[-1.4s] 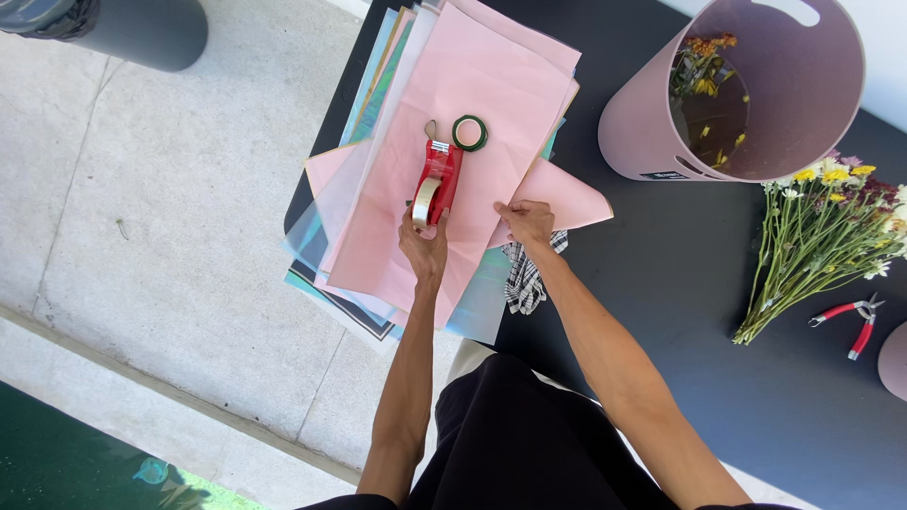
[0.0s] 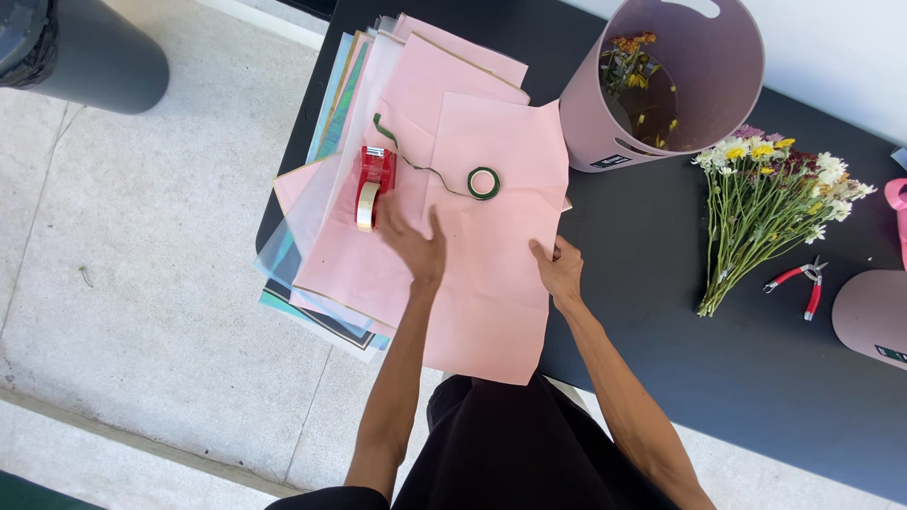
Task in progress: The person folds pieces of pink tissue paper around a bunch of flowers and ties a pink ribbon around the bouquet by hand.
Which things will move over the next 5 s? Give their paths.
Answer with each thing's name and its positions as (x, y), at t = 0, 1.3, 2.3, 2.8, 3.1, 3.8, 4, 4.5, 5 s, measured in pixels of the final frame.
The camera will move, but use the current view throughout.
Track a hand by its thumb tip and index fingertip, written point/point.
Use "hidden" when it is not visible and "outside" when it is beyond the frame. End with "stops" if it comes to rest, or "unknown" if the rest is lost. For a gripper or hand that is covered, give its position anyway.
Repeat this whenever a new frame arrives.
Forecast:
pink gold-edged wrapping sheet: (495, 238) (706, 337) (656, 373) (667, 368) (658, 360) (664, 368) (667, 364) (674, 363) (676, 368)
left hand: (432, 206)/(391, 194) (555, 327)/(524, 304) (534, 313)/(530, 310) (570, 342)/(574, 315) (599, 343)/(603, 314) (605, 348)/(610, 318) (605, 348)/(605, 316) (619, 350)/(627, 321) (628, 355)/(634, 324)
right hand: (531, 245)/(536, 253) (716, 383)/(713, 382) (657, 431)/(655, 429) (602, 350)/(618, 323) (613, 343)/(629, 317) (625, 357)/(647, 328) (670, 353)/(697, 329) (647, 376)/(676, 351) (772, 412)/(804, 399)

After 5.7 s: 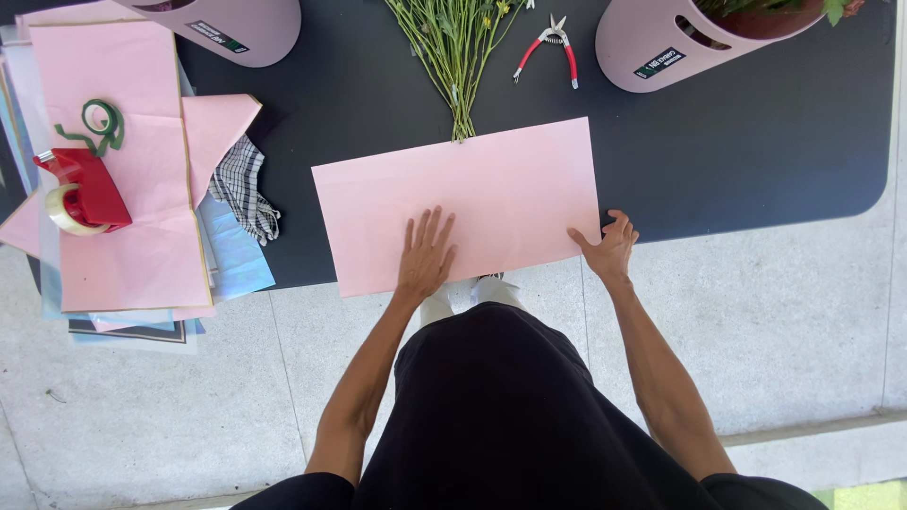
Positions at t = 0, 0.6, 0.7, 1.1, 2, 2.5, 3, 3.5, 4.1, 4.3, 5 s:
pink gold-edged wrapping sheet: (461, 205) (452, 209) (458, 209) (457, 209) (421, 218) stops
left hand: (456, 245)/(455, 213) (481, 231)/(468, 217) (481, 221)/(468, 211) (480, 226)/(463, 186) (470, 243)/(460, 205) (467, 244)/(459, 204) (479, 253)/(469, 212) (486, 185)/(487, 148) (481, 189)/(498, 143) (482, 185)/(500, 143) (465, 217)/(464, 178)
right hand: (569, 231)/(609, 212) (528, 247)/(539, 248) (506, 255)/(513, 249) (474, 274)/(483, 249) (478, 246)/(476, 217) (491, 233)/(482, 204) (483, 189)/(486, 156) (491, 188)/(486, 147) (496, 208)/(498, 174) (512, 250)/(516, 217) (499, 219)/(506, 183)

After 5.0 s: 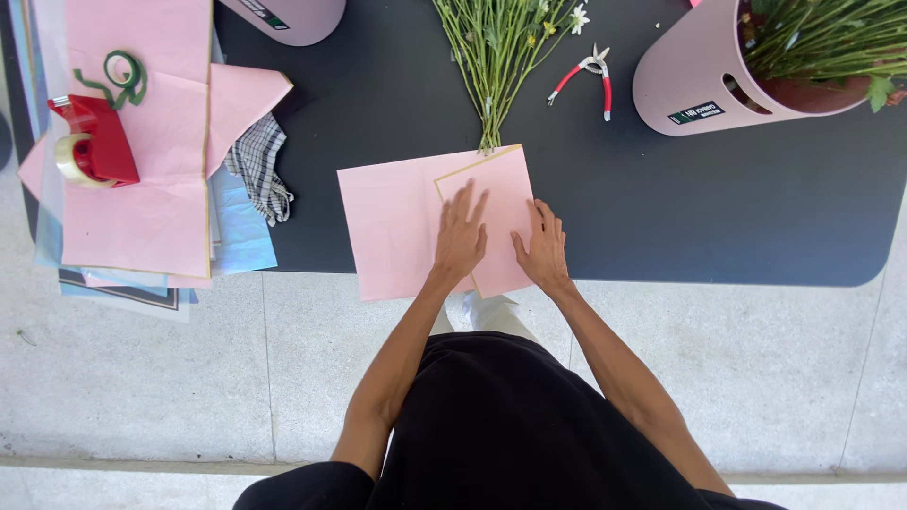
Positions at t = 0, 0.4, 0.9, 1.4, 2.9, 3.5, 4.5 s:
pink gold-edged wrapping sheet: (438, 225) (430, 239) (401, 206) (404, 194) (405, 179) stops
left hand: (482, 228)/(489, 189) (378, 269)/(337, 257) (331, 227)/(323, 219) (347, 216)/(343, 196) (375, 219)/(367, 188) (378, 225)/(379, 198) (376, 226)/(375, 194)
right hand: (515, 235)/(529, 201) (495, 239)/(506, 236) (464, 199)/(479, 189) (422, 233)/(417, 208) (426, 199)/(422, 158) (384, 210)/(356, 187) (379, 182)/(360, 157)

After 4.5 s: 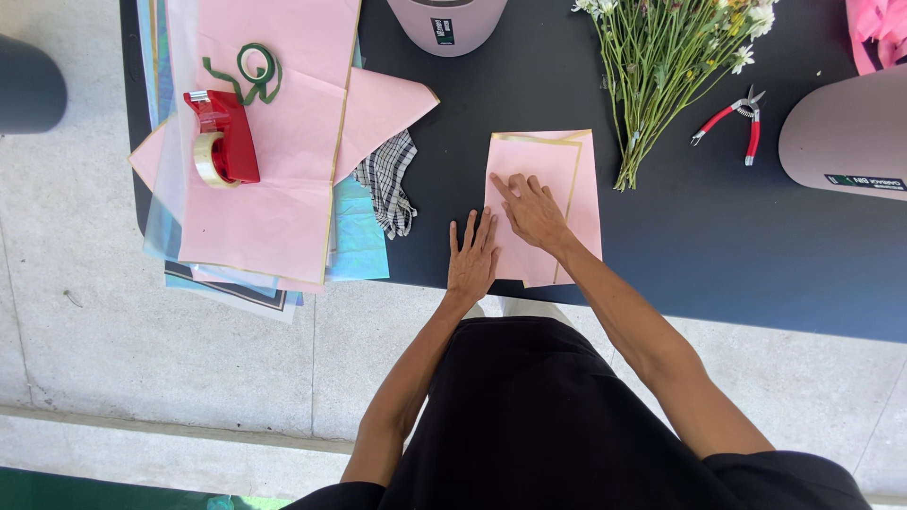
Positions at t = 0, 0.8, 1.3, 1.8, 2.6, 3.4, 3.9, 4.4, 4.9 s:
pink gold-edged wrapping sheet: (543, 207) (534, 206) (544, 202) (547, 202) (545, 211) (549, 202) (557, 188) (559, 169) (555, 164)
bunch of flowers: (663, 71) (663, 71) (663, 71) (663, 71) (663, 71) (674, 44) (669, 49) (687, 31) (698, 21)
left hand: (496, 248)/(500, 216) (490, 281)/(503, 256) (509, 266)/(512, 239) (512, 266)/(511, 238) (513, 219)/(475, 198) (520, 208)/(494, 198) (527, 196)/(505, 188) (535, 179)/(518, 172) (539, 172)/(530, 153)
right hand: (506, 205)/(490, 177) (509, 208)/(492, 174) (504, 163)/(491, 138) (538, 236)/(540, 205) (583, 221)/(593, 215) (619, 136)/(677, 121) (621, 146)/(640, 145) (629, 118)/(632, 127) (650, 102)/(638, 118)

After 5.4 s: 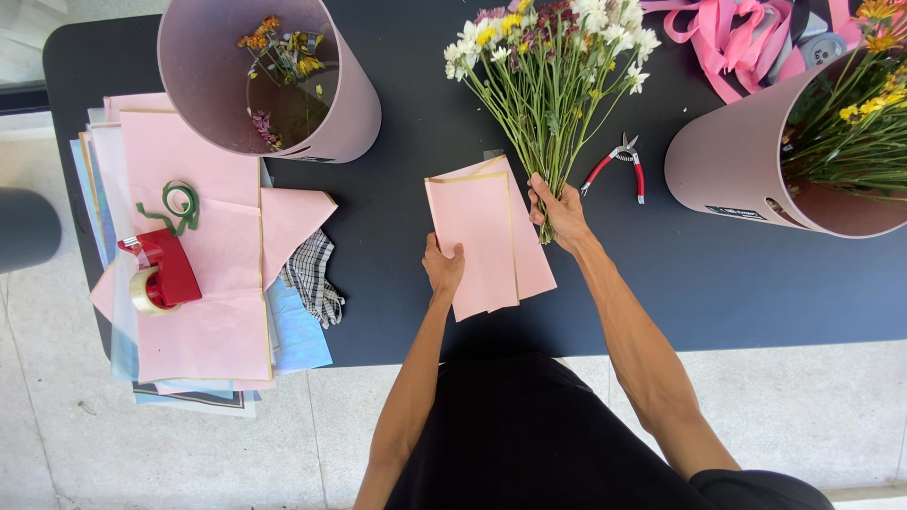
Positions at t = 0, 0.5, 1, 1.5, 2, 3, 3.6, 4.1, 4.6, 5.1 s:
pink gold-edged wrapping sheet: (489, 238) (503, 212) (508, 209) (509, 209) (508, 207) (517, 196) stops
pink gold-edged wrapping sheet: (198, 248) (198, 248) (198, 248) (198, 248) (198, 248) (198, 248) (198, 248) (184, 254) (178, 259) (143, 266)
bunch of flowers: (548, 92) (509, 111) (496, 116) stops
left hand: (460, 245)/(444, 234) (483, 223)/(460, 219) (485, 215)/(464, 212) (482, 212)/(462, 212) (473, 218)/(441, 203) (483, 257)/(471, 226) (340, 297)/(330, 284) (259, 277)/(243, 260) (233, 291)/(238, 289) (151, 299)/(155, 299)
right hand: (533, 174)/(529, 183) (500, 192)/(498, 200) (484, 186)/(487, 200) (482, 192)/(505, 194) (490, 213)/(521, 191) (502, 250)/(512, 222) (458, 299)/(458, 279) (342, 297)/(338, 278) (264, 291)/(263, 275) (252, 301)/(248, 288)

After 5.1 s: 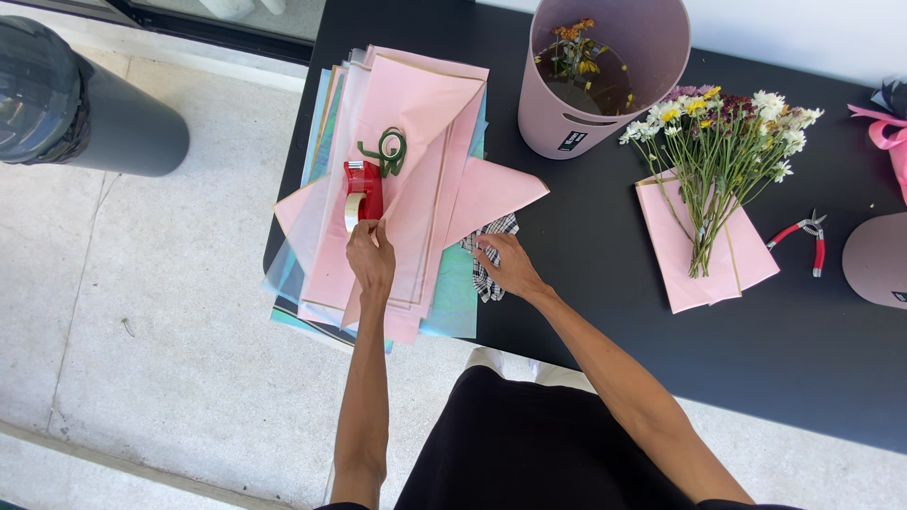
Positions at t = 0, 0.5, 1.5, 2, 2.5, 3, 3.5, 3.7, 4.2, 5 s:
red tape dispenser: (363, 194) (363, 194) (345, 206) (356, 204) stops
pink gold-edged wrapping sheet: (385, 191) (394, 170) (428, 213) (580, 254) (711, 359) (742, 313) (641, 299) (638, 312) (688, 342) (692, 342)
left hand: (380, 222)/(379, 224) (417, 216)/(415, 217) (371, 231)/(332, 217) (516, 282)/(498, 252) (713, 344)/(662, 274) (685, 335)/(694, 341) (571, 308)/(568, 306) (548, 316)/(541, 317) (604, 361)/(592, 367) (531, 276)/(508, 253)
right hand: (477, 251)/(473, 239) (454, 260)/(450, 245) (470, 215)/(475, 228) (632, 287)/(631, 296) (663, 399)/(649, 386) (743, 461)/(743, 445) (715, 398)/(719, 407) (729, 395)/(727, 394) (789, 391)/(821, 395) (635, 350)/(644, 327)

